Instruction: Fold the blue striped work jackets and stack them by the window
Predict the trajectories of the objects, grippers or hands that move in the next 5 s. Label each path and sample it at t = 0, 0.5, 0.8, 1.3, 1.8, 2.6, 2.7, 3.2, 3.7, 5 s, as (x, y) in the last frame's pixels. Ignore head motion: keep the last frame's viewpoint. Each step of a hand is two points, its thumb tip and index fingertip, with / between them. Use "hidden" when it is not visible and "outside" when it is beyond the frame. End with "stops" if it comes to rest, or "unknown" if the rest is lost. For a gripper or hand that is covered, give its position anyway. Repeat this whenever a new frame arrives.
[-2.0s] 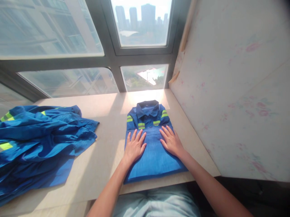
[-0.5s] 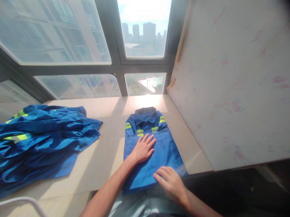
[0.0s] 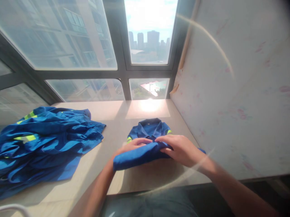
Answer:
blue striped work jacket: (150, 146) (147, 133) (149, 133) (152, 136) (153, 135) (156, 139) (156, 139) (163, 113) (162, 106) (163, 107)
left hand: (147, 148)/(148, 142) (133, 132)/(132, 131) (135, 129)/(133, 127) (137, 133)/(131, 129) (146, 137)/(144, 129) (129, 143)/(130, 142) (128, 143)/(130, 142) (130, 144)/(132, 144) (131, 145)/(133, 146) (131, 148)/(135, 147)

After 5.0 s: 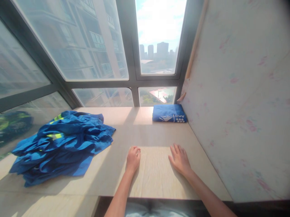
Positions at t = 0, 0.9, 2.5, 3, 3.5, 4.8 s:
blue striped work jacket: (67, 141) (67, 141) (94, 120) (116, 118) (133, 148) (147, 146)
left hand: (138, 152)/(141, 152) (127, 153)/(130, 148) (86, 91)/(83, 91) (88, 72)/(90, 74) (113, 142)/(110, 133) (133, 166)/(131, 155)
right hand: (171, 156)/(171, 148) (180, 178)/(176, 166) (165, 130)/(167, 126) (164, 129)/(166, 125) (164, 129)/(165, 125) (171, 126)/(171, 124)

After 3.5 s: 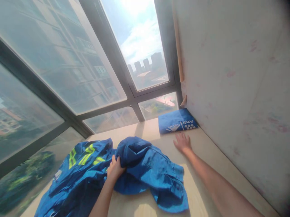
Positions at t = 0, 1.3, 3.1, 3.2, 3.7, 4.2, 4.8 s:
blue striped work jacket: (149, 169) (161, 164) (158, 172) (158, 172) (156, 169) (145, 164) (159, 168)
left hand: (124, 168)/(120, 159) (149, 197)/(144, 182) (133, 209)/(135, 199) (135, 209)/(137, 197) (139, 208)/(139, 196) (111, 203)/(109, 193) (141, 204)/(139, 198)
right hand: (175, 141)/(176, 136) (182, 137)/(181, 134) (155, 203)/(154, 188) (153, 202)/(152, 185) (149, 185)/(153, 194) (172, 121)/(168, 123) (166, 165)/(173, 168)

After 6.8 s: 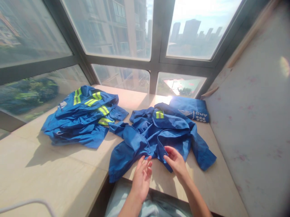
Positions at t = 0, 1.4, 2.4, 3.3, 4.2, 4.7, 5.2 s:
blue striped work jacket: (161, 137) (160, 138) (160, 138) (160, 138) (156, 145) (156, 148) (155, 140)
left hand: (148, 162)/(145, 157) (152, 159)/(153, 160) (152, 159)/(154, 162) (153, 159)/(152, 163) (159, 186)/(158, 188) (135, 147)/(136, 147) (126, 118)/(127, 115)
right hand: (164, 155)/(164, 149) (157, 161)/(153, 160) (157, 164)/(152, 161) (160, 165)/(155, 165) (162, 144)/(158, 142) (155, 125)/(152, 123) unknown

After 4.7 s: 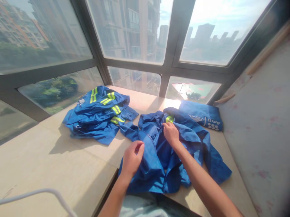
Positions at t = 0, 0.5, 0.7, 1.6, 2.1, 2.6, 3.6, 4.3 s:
blue striped work jacket: (165, 151) (165, 143) (169, 141) (166, 149) (169, 150) stops
left hand: (146, 146)/(147, 147) (138, 117)/(138, 115) (151, 115)/(154, 112) (157, 136)/(159, 131) (160, 142)/(159, 137) (155, 130)/(154, 130) (167, 135)/(167, 133) (166, 137)/(162, 137)

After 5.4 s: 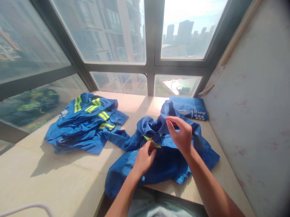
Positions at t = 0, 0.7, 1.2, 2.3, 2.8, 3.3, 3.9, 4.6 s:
blue striped work jacket: (161, 154) (164, 150) (165, 151) (156, 146) (154, 140) (157, 140) (162, 137) (160, 140)
left hand: (154, 150)/(154, 139) (158, 123)/(156, 123) (144, 127)/(147, 124) unknown
right hand: (168, 123)/(164, 121) (177, 133)/(176, 131) (179, 131)/(177, 133) (177, 92)/(174, 94) (169, 113)/(167, 108) (183, 161)/(184, 151) (184, 150)/(181, 145) (161, 167)/(156, 164)

